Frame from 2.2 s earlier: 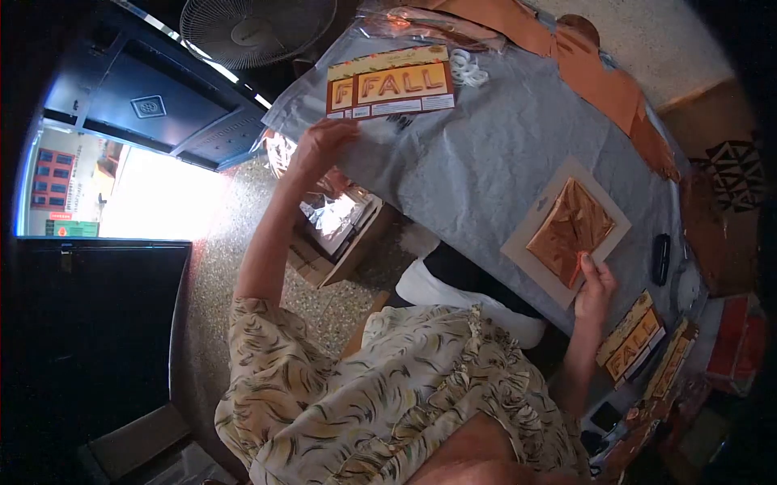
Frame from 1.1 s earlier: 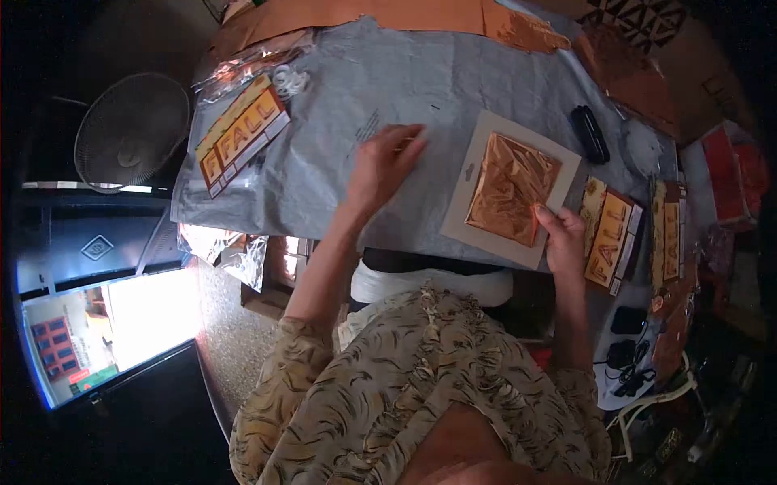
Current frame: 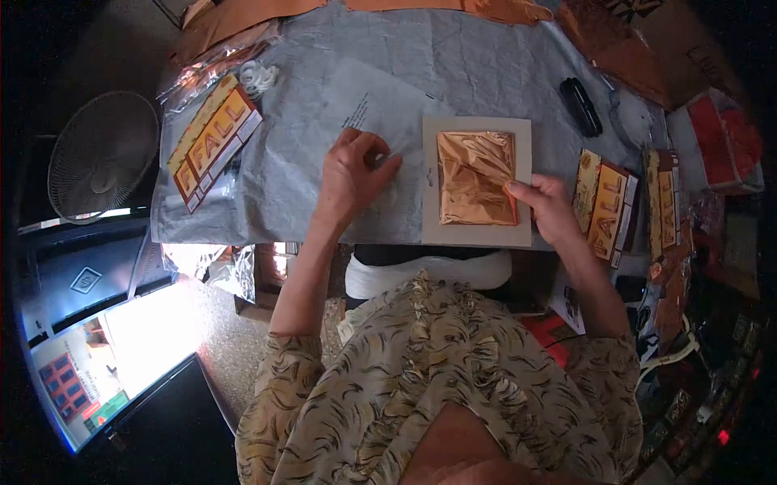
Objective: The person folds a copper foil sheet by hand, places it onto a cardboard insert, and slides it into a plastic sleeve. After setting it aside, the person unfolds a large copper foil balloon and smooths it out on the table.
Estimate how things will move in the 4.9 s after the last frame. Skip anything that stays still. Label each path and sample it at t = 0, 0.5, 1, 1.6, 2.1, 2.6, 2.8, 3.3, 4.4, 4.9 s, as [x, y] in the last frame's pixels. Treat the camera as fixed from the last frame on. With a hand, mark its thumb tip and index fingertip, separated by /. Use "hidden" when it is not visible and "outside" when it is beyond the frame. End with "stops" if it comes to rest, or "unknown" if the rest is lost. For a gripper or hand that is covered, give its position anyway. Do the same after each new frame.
cardboard insert with folded copper foil: [476, 179] [475, 178] [477, 175] [472, 170] [467, 165] [461, 158] [467, 158] [457, 155] [463, 154] [468, 152]
clear plastic sleeve with printed text: [374, 121] [371, 134] [387, 146] [387, 156] [382, 148] [374, 144] [375, 142] [373, 141] [378, 137] [371, 134]
left hand: [393, 162]/[383, 152] [391, 162]/[389, 158] [408, 177]/[404, 171] [415, 171]/[408, 171] [414, 171]/[407, 169] [409, 168]/[398, 170] [401, 169]/[390, 171] [402, 171]/[393, 170] [398, 169]/[392, 164] [397, 164]/[392, 160]
right hand: [511, 186]/[504, 182] [510, 183]/[502, 182] [510, 186]/[504, 180] [504, 178]/[498, 175] [499, 174]/[495, 170] [495, 166]/[491, 162] [500, 166]/[495, 162] [491, 167]/[486, 161] [496, 169]/[493, 160] [500, 168]/[495, 161]

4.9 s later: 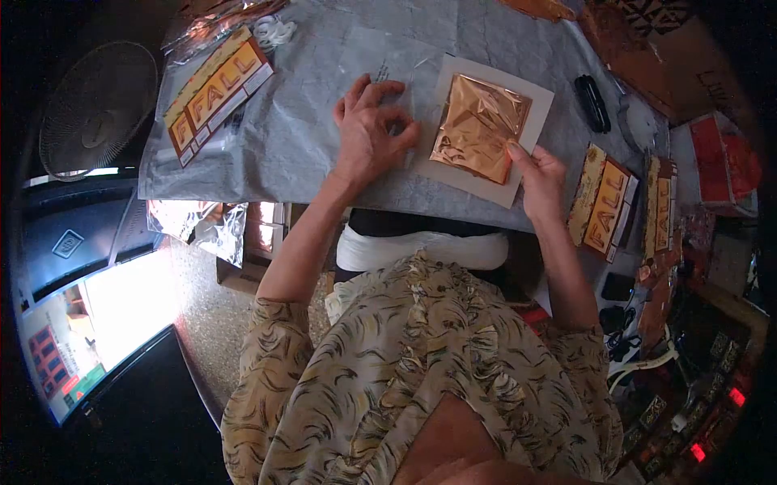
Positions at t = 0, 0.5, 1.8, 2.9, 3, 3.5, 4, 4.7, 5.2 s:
cardboard insert with folded copper foil: [482, 129] [475, 131] [461, 106] [469, 107] [467, 106] [460, 107] [461, 106] [463, 107] [456, 101]
clear plastic sleeve with printed text: [388, 97] [389, 94] [396, 90] [386, 83] [386, 85] [381, 88] [381, 87] [381, 87] [374, 86]
left hand: [412, 130]/[407, 126] [409, 128]/[407, 123] [406, 115]/[403, 110] [396, 139]/[395, 122] [396, 145]/[398, 117] [405, 154]/[392, 109] [406, 132]/[395, 121] [395, 121]/[385, 122] [405, 127]/[393, 131]
right hand: [512, 148]/[507, 141] [506, 144]/[501, 140] [495, 114]/[487, 114] [500, 119]/[495, 116] [499, 121]/[494, 118] [491, 120]/[488, 116] [492, 120]/[488, 116] [493, 122]/[488, 118] [484, 114]/[481, 111]

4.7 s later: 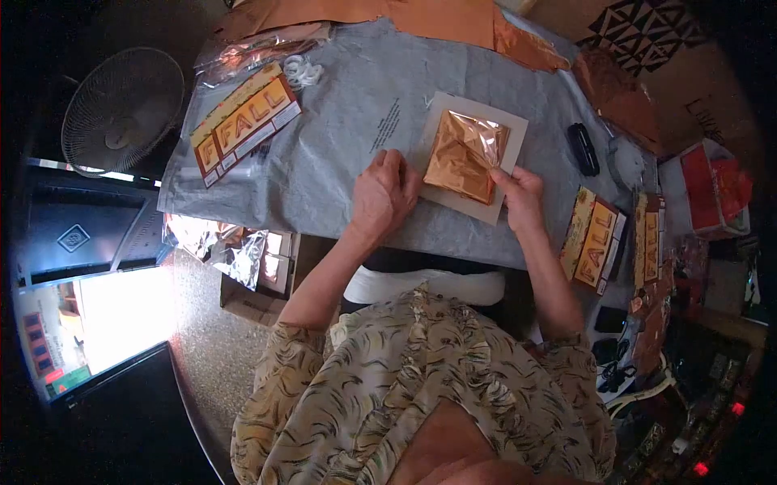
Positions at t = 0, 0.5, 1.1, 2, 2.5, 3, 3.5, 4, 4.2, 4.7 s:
cardboard insert with folded copper foil: [467, 156] [462, 151] [447, 143] [448, 123] [465, 183] [487, 192] [499, 173] [499, 170] [497, 169] [485, 168]
clear plastic sleeve with printed text: [399, 137] [393, 135] [379, 130] [399, 102] [413, 165] [439, 173] [467, 151] [467, 148] [464, 143] [458, 143]
left hand: [410, 168]/[401, 168] [418, 173]/[408, 176] [410, 164]/[406, 117] [332, 152]/[309, 116] [417, 156]/[459, 135] [427, 155]/[467, 136] [461, 146]/[490, 136] [464, 145]/[489, 137] [450, 136]/[481, 121] [462, 162]/[490, 151]
right hand: [494, 170]/[489, 166] [486, 163]/[483, 160] [474, 152]/[470, 151] [477, 142]/[473, 139] [499, 199]/[489, 190] [517, 210]/[508, 202] [526, 196]/[519, 185] [527, 192]/[518, 190] [524, 189]/[514, 186] [515, 192]/[508, 184]

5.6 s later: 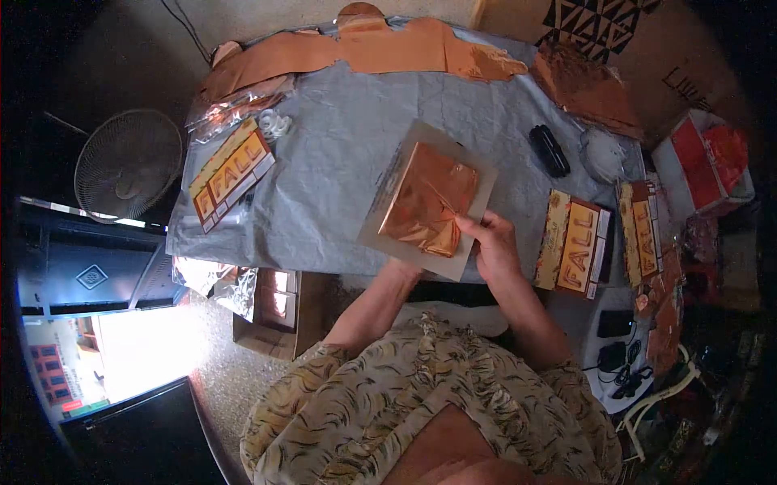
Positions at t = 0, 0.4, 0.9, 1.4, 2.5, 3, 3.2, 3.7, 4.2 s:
cardboard insert with folded copper foil: [429, 200] [426, 197] [424, 194] [432, 195] [426, 192] [420, 191] [416, 189] [409, 189] [406, 189]
clear plastic sleeve with printed text: [402, 182] [399, 187] [395, 186] [403, 194] [399, 193] [394, 190] [392, 189] [387, 189] [383, 190]
left hand: [405, 201]/[433, 186] [433, 208]/[439, 184] [407, 211]/[432, 196] [374, 214]/[374, 163] [373, 227]/[371, 151] [362, 226]/[364, 145] [361, 221]/[365, 142] [392, 208]/[399, 135] [394, 211]/[400, 136]
right hand: [461, 217]/[458, 211] [455, 214]/[456, 200] [457, 204]/[456, 194] [458, 197]/[460, 191] [472, 186]/[462, 188] [463, 188]/[461, 191] [462, 184]/[458, 187] [460, 168]/[453, 169] [456, 169]/[442, 167]

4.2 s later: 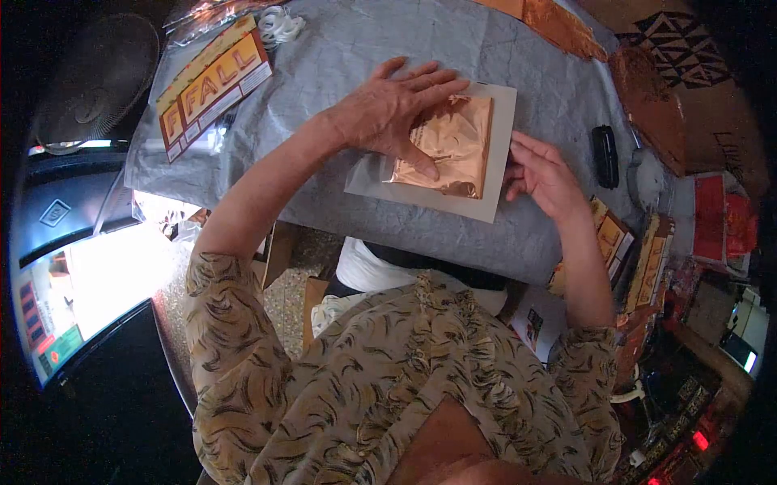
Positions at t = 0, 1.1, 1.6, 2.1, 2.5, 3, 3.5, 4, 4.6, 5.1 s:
cardboard insert with folded copper foil: [444, 147] [441, 148] [437, 149] [465, 114] [465, 121] [477, 114] [477, 113] [462, 136] [447, 134] [444, 133]
clear plastic sleeve with printed text: [416, 142] [412, 143] [413, 143] [450, 100] [452, 105] [466, 103] [465, 102] [446, 128] [426, 128] [425, 127]
left hand: [426, 173]/[459, 81] [430, 176]/[473, 94] [435, 185]/[475, 95] [442, 224]/[438, 192] [457, 178]/[446, 152] [434, 165]/[430, 147] [443, 161]/[439, 151] [432, 230]/[436, 207] [378, 162]/[412, 65] unknown
right hand: [517, 146]/[495, 133] [505, 150]/[486, 139] [485, 150]/[479, 146] [501, 139]/[495, 131] [497, 149]/[494, 142] [504, 145]/[502, 140] [500, 144]/[496, 142] [503, 159]/[497, 157] [519, 149]/[504, 145] [514, 145]/[502, 143]

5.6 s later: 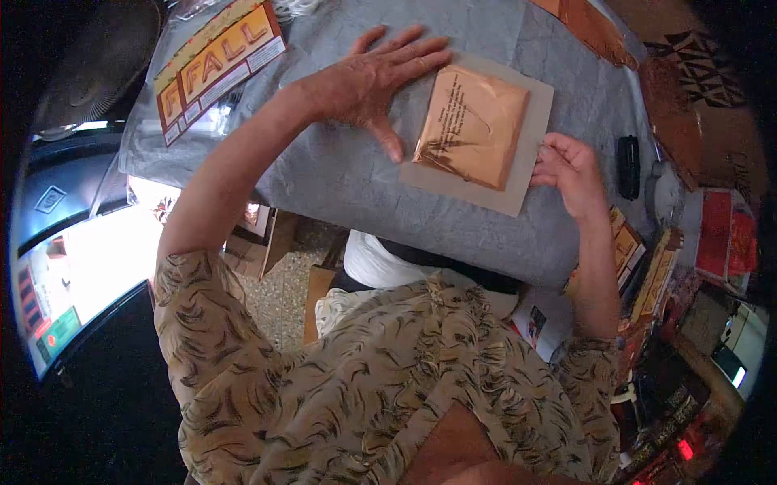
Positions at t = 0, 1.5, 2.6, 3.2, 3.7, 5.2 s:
cardboard insert with folded copper foil: [474, 129] [459, 130] [460, 126] stops
left hand: [384, 156]/[447, 54] [361, 153]/[418, 50] [356, 153]/[420, 50] [359, 176]/[416, 49] [373, 166]/[412, 40] unknown
right hand: [541, 148]/[528, 145] [526, 145]/[510, 135] [522, 151]/[506, 138] [514, 149]/[505, 136] [512, 144]/[504, 133] [520, 118]/[521, 98]

